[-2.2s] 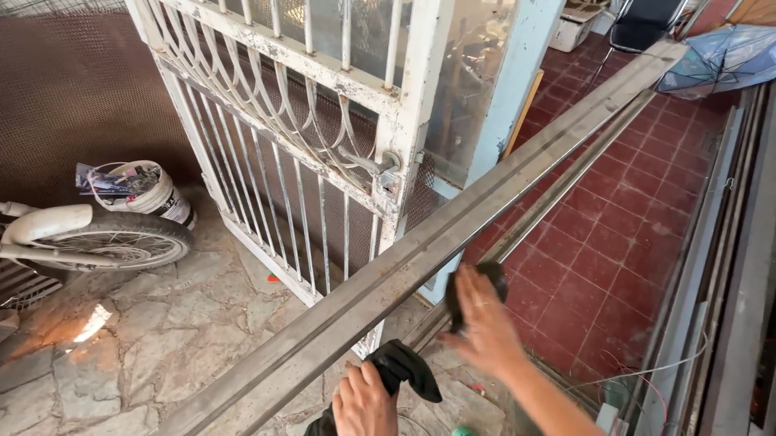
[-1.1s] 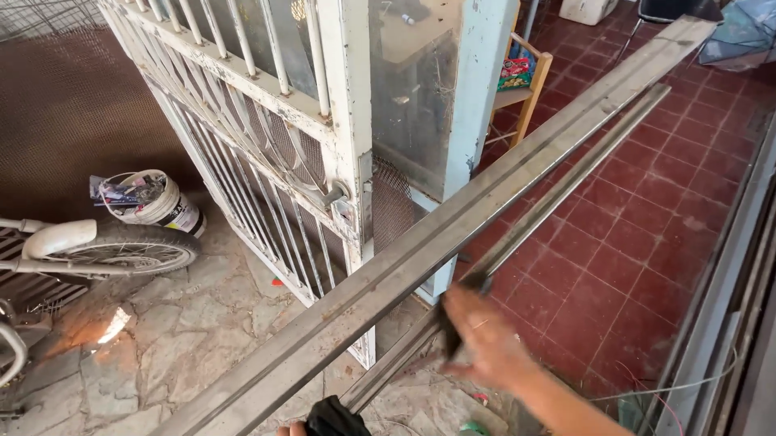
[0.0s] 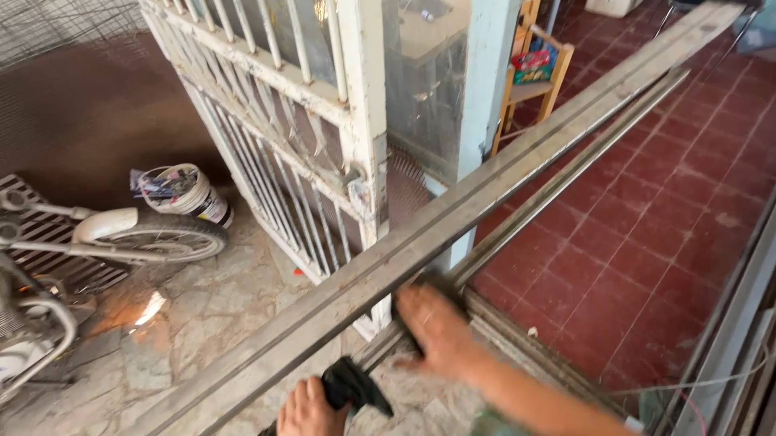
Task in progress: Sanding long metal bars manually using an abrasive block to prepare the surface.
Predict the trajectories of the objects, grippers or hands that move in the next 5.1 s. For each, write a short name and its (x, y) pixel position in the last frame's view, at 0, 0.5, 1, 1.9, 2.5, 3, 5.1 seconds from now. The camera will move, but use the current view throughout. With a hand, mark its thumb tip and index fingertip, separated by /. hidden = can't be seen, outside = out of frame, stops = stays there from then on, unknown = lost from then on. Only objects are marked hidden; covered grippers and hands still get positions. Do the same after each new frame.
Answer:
dark sandpaper piece: (434, 300) (458, 269) (492, 232) (474, 259) (431, 288) (466, 287) (501, 236)
left hand: (350, 411)/(318, 394) (352, 408)/(318, 393) (337, 402)/(323, 400) (326, 383)/(316, 400) (342, 389)/(320, 389) (349, 408)/(323, 398) unknown
right hand: (389, 365)/(397, 293) (444, 314)/(434, 277) (461, 246)/(466, 233) (437, 286)/(437, 254) (387, 332)/(383, 293) (418, 332)/(420, 287) (453, 298)/(454, 255)

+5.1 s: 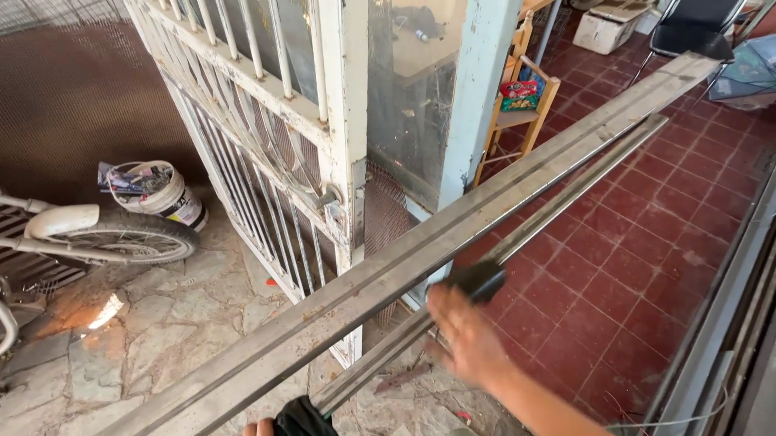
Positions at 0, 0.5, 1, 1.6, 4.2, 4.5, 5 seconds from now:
dark sandpaper piece: (475, 282) (513, 267) (518, 265) (500, 283) (495, 285) (489, 280) (492, 269)
black cloth rag: hidden hidden outside (297, 435) (335, 416) (344, 399) (341, 402)
right hand: (421, 346)/(424, 299) (461, 297)/(471, 263) (476, 295)/(478, 260) (439, 293)/(459, 260) (440, 323)/(457, 274) (452, 330)/(456, 285) (449, 331)/(454, 285)

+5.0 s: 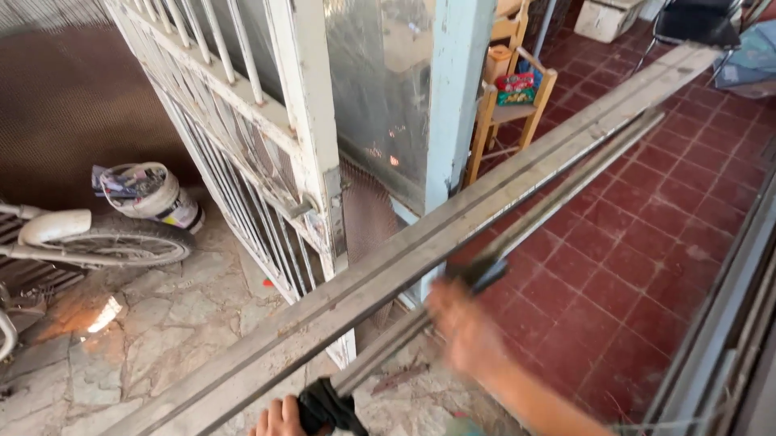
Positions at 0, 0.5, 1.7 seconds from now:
dark sandpaper piece: (475, 275) (513, 252) (541, 247)
black cloth rag: (325, 408) (322, 402) (371, 369)
left hand: (321, 415)/(298, 419) (321, 413)/(296, 411) (373, 384)/(341, 370)
right hand: (430, 340)/(435, 292) (471, 298)/(476, 256) (500, 280)/(491, 251)

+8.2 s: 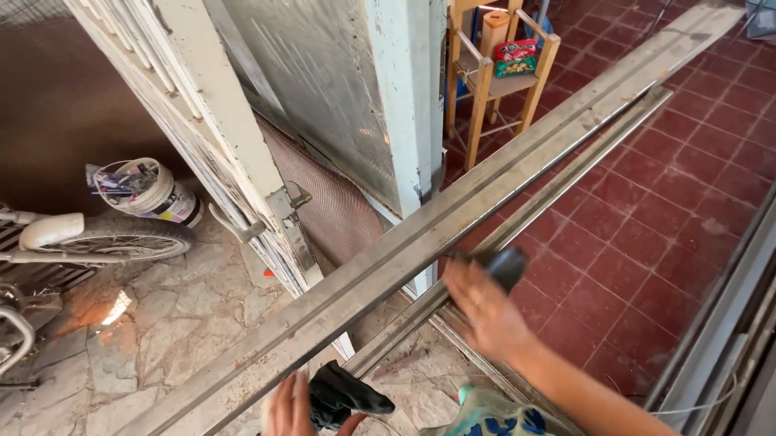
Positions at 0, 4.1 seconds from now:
dark sandpaper piece: (495, 269) (577, 203)
black cloth rag: (339, 395) (355, 376)
left hand: (365, 406)/(302, 371) (379, 366)/(337, 389)
right hand: (457, 323)/(444, 279) (542, 219)/(541, 222)

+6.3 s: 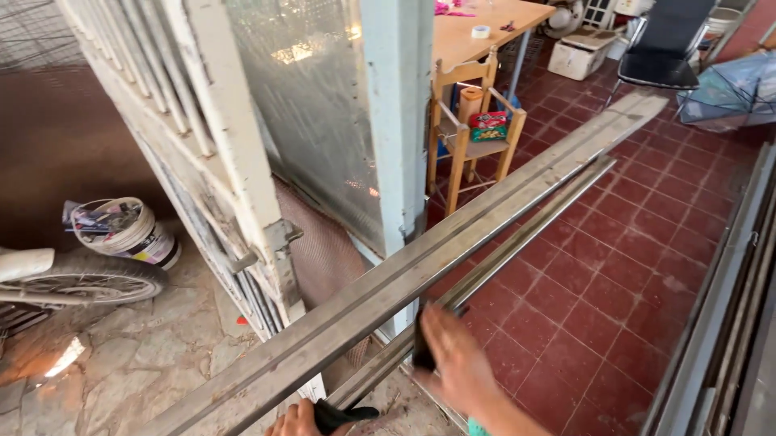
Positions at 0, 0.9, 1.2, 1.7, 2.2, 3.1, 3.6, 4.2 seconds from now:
dark sandpaper piece: (429, 335) (549, 223) (541, 229) (529, 237) (592, 190) (640, 210) (672, 223) (563, 218)
black cloth rag: (337, 417) (419, 352) (444, 325) (455, 309) (453, 309) (483, 281) (528, 245) (375, 365)
left hand: (355, 415)/(312, 424) (432, 355)/(398, 355) (461, 337)/(424, 325) (478, 319)/(443, 303) (483, 310)/(452, 292) (518, 244)/(514, 238) (554, 206)/(556, 213) (437, 341)/(398, 343)
right hand: (397, 383)/(414, 318) (521, 242)/(535, 207) (520, 257)/(525, 213) (506, 290)/(511, 226) (563, 200)/(566, 186) (650, 202)/(652, 189) (690, 210)/(692, 202) (549, 218)/(551, 197)

